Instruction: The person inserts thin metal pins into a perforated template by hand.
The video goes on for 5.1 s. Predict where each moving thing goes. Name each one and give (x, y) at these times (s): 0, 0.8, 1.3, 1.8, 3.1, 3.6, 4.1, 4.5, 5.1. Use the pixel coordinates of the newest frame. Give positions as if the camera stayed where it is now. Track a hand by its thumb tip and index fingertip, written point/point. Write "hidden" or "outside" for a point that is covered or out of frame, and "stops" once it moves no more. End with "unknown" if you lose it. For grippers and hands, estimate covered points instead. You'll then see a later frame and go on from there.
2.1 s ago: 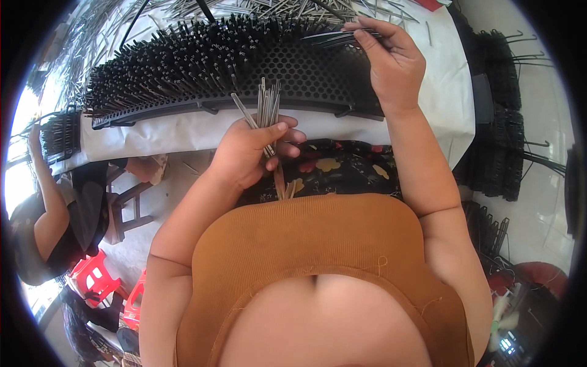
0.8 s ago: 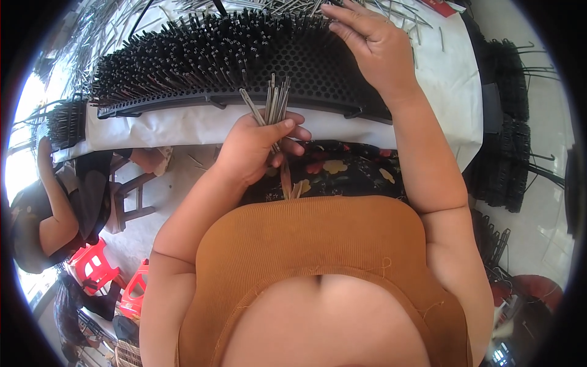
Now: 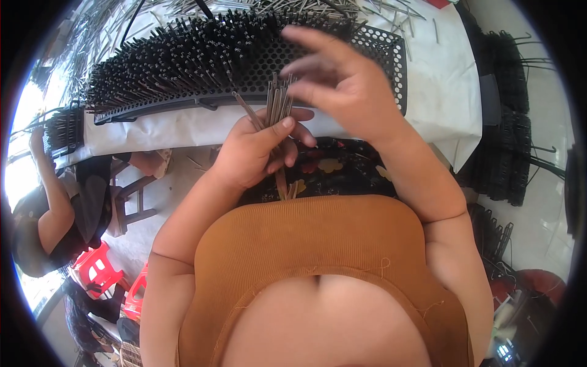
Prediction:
bundle of thin metal pins: (276, 107) (271, 110) (272, 107) (274, 109) (258, 110) (260, 109) (261, 110) (262, 117) (264, 104)
left hand: (288, 116)/(304, 117) (287, 112)/(298, 116) (284, 114)/(297, 116) (289, 118)/(302, 117) (276, 121)/(289, 119) (279, 120)/(293, 119) (281, 121)/(293, 120) (284, 119)/(299, 118) (289, 118)/(294, 117)
right hand: (301, 82)/(290, 49) (356, 42)/(355, 31) (324, 58)/(324, 36) (291, 87)/(283, 72) (313, 29)/(310, 19) (292, 36)/(283, 23) (280, 26)/(266, 8) (271, 87)/(258, 66) (363, 35)/(362, 25)

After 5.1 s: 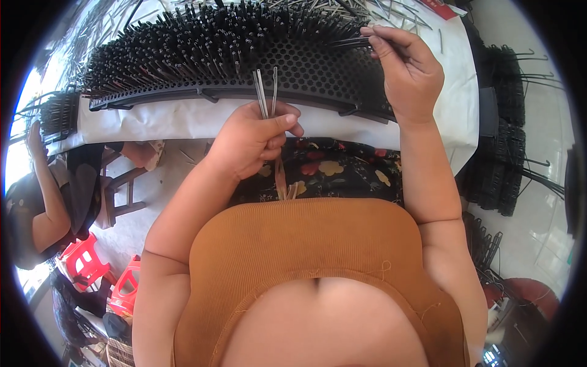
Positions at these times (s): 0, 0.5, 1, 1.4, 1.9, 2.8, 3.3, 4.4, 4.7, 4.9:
bundle of thin metal pins: (267, 99) (271, 96) (298, 111) (385, 50) hidden hidden hidden hidden hidden hidden
left hand: (291, 115)/(296, 115) (288, 111)/(297, 111) (310, 138)/(324, 143) (305, 142)/(309, 131) (305, 145)/(307, 131) (302, 150)/(306, 132) (299, 149)/(302, 132) (196, 135)/(191, 124) (188, 134)/(182, 116) (192, 127)/(184, 113)
right hand: (374, 38)/(374, 29) (340, 28)/(343, 15) (302, 116)/(286, 90) (400, 44)/(403, 32) (370, 33)/(374, 8) (366, 19)/outside (301, 17)/outside outside outside outside

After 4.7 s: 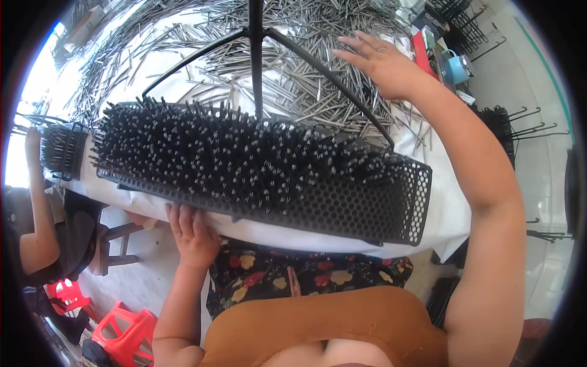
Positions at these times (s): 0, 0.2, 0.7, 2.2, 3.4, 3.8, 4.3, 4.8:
thick bundle of thin metal pins: hidden hidden hidden (374, 26) (334, 299) (342, 311) (338, 308) (340, 305)
left hand: (202, 225)/(199, 209) (207, 218)/(201, 207) (217, 212)/(203, 204) (215, 208)/(203, 204) (303, 215)/(327, 187) (358, 254)/(365, 253) (344, 224)/(362, 221) (315, 220)/(331, 204)
right hand: (384, 71)/(338, 51) (361, 73)/(310, 59) (346, 78)/(313, 68) outside (323, 320)/(317, 299) (343, 322)/(314, 301) (342, 322)/(303, 289) (331, 321)/(307, 294)

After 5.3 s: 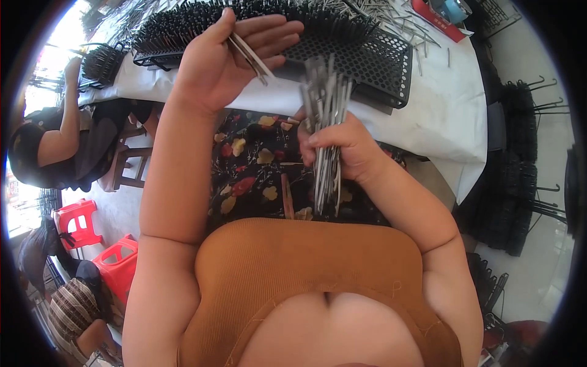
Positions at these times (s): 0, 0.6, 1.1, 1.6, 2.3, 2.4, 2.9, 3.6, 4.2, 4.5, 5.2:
thick bundle of thin metal pins: (327, 133) (315, 131) (311, 160) (306, 147) (324, 116) (319, 119) (317, 137) (309, 140) (302, 127) (309, 143) (313, 142)
left hand: (230, 14)/(285, 20) (272, 26)/(303, 24) (337, 103)/(339, 101) (321, 38)/(357, 79) (335, 155)/(328, 120) (331, 165)/(336, 142) (312, 154)/(339, 150) (317, 167)/(327, 160) (319, 139)/(314, 128) (319, 162)/(331, 145) (324, 158)/(327, 142)
right hand: (313, 139)/(295, 115) (300, 152)/(284, 125) (303, 159)/(275, 135) (312, 153)/(269, 125) (303, 124)/(304, 113) (300, 124)/(299, 114) (332, 74)/(316, 87) (425, 46)/(414, 47) (296, 127)/(298, 100) (282, 106)/(298, 49) (303, 139)/(299, 122)

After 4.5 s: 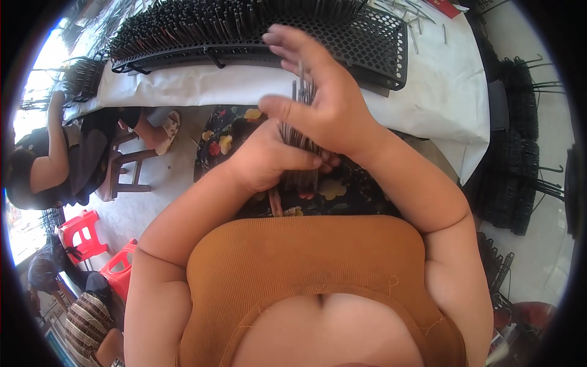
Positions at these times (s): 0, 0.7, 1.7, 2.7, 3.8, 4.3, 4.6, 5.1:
thick bundle of thin metal pins: (301, 138) (306, 134) (271, 113) hidden (255, 76) stops
small bunch of thin metal pins: hidden hidden (478, 92) (448, 80) stops
left hand: (314, 157)/(326, 136) (319, 151)/(322, 132) (295, 115)/(290, 121) (320, 160)/(328, 140) (278, 91)/(278, 87) stops
right hand: (266, 100)/(279, 34) (294, 134)/(289, 114) (480, 71)/(477, 74) (289, 162)/(283, 142) (321, 23)/(320, 17) (344, 8)/(343, 0) (331, 14)/(327, 7) outside

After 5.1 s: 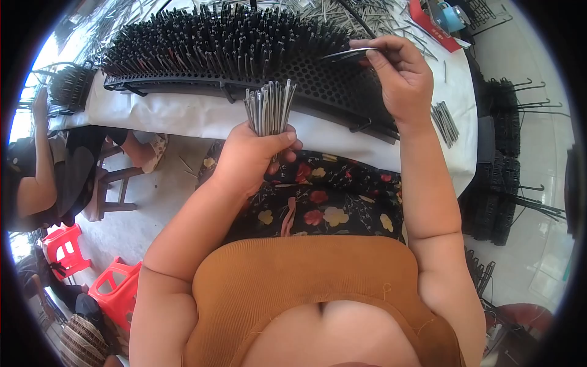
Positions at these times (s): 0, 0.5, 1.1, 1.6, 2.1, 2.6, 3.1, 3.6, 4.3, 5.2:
thick bundle of thin metal pins: (269, 115) (273, 118) (270, 117) (281, 125) (274, 122) (275, 120) (274, 121) (276, 121) (275, 120) (261, 113)
left hand: (291, 134)/(291, 132) (293, 138)/(292, 137) (291, 136)/(292, 133) (305, 146)/(308, 144) (298, 141)/(299, 142) (298, 139)/(299, 141) (298, 140)/(299, 142) (299, 140)/(300, 141) (299, 141)/(300, 140) (284, 132)/(287, 131)
right hand: (370, 49)/(369, 42) (352, 49)/(351, 42) (333, 58)/(333, 43) (326, 114)/(326, 97) (407, 64)/(413, 59) (398, 57)/(404, 51) (382, 44)/(389, 38) (378, 44)/(384, 36) (349, 71)/(350, 48) (361, 47)/(359, 37)

